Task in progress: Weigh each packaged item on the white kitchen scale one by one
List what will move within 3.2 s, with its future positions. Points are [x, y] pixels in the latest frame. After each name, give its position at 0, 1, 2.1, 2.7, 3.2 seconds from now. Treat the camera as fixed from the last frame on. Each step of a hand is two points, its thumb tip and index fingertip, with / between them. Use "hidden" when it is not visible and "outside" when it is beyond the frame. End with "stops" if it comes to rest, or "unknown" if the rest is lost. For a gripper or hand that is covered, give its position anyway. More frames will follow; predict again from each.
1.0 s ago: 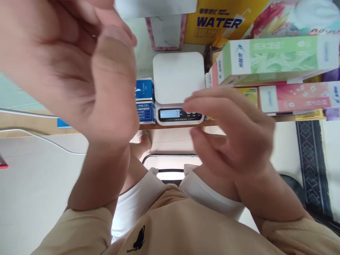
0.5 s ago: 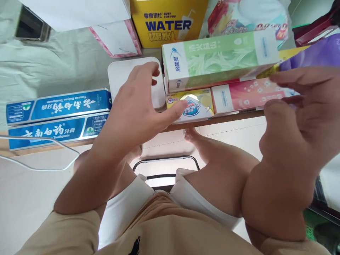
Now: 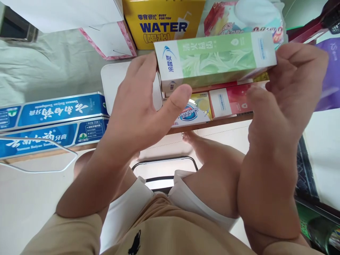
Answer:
green and white toothpaste box: [215, 60] [107, 80] [124, 79] stops
left hand: [187, 85]/[181, 63] [109, 112]/[74, 107] [71, 80]/[84, 88] [108, 89]/[102, 78] [117, 95]/[109, 77]
right hand: [258, 92]/[264, 45] [116, 75]/[118, 47] [128, 148]/[140, 135] [130, 129]/[143, 127] [135, 129]/[147, 127]

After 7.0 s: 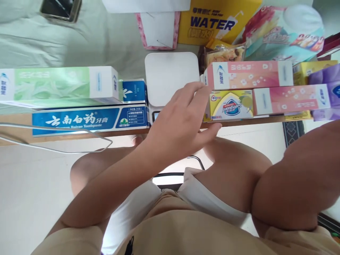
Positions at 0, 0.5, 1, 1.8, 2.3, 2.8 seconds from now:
pink and white toothpaste box: [250, 74] [255, 72] [256, 30] [167, 54] [171, 63] [170, 64]
left hand: [211, 118]/[214, 92] [237, 72]/[221, 87] [188, 84]/[179, 29] [162, 96]/[143, 85] [181, 103]/[153, 89] [147, 45]/[149, 60]

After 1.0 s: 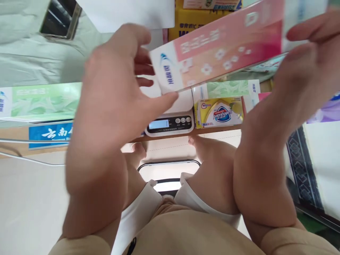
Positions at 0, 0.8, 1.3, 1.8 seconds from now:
pink and white toothpaste box: [234, 46] [148, 69] [157, 76] [156, 79]
left hand: [176, 96]/[164, 46] [153, 106]/[133, 98] [172, 113]/[144, 100] [132, 64]/[137, 75]

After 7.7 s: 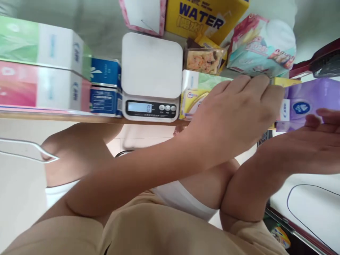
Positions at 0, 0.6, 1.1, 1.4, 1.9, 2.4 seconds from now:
pink and white toothpaste box: [283, 110] outside [135, 71] [144, 72] [148, 75] [148, 75]
left hand: [250, 112]/[255, 108] [276, 113]/[272, 107] [136, 106]/[116, 83] [145, 104]/[133, 82] unknown

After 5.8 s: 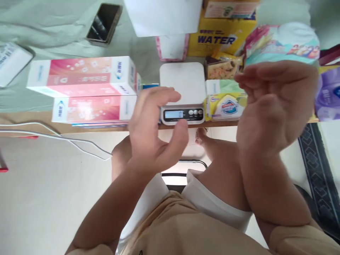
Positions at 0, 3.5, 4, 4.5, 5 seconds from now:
green and white toothpaste box: [226, 87] [216, 58] [189, 80] [188, 79] [202, 70]
right hand: [248, 103]/[242, 75] [271, 11]/outside [203, 52]/[200, 42] unknown

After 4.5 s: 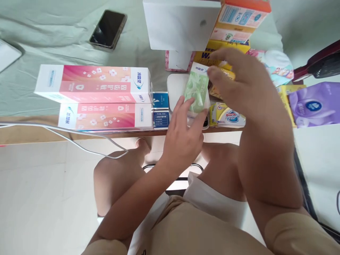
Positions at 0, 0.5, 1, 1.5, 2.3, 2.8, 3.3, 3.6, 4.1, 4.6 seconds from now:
green and white toothpaste box: [195, 91] [212, 86] [200, 86] [181, 81] [107, 118] [108, 115] [92, 110] stops
slim glossy R&O box: hidden [256, 118] [256, 118] [256, 118] [256, 118] [256, 118] [256, 118] [256, 118] [274, 97] [198, 99]
left hand: [194, 126]/[207, 111] [192, 103]/[192, 84] [193, 113]/[190, 89] [154, 151]/[118, 84] outside/[29, 88] outside/[42, 90] [168, 167]/[169, 156] [226, 153]/[226, 158] [230, 147]/[229, 153] [186, 145]/[186, 157]

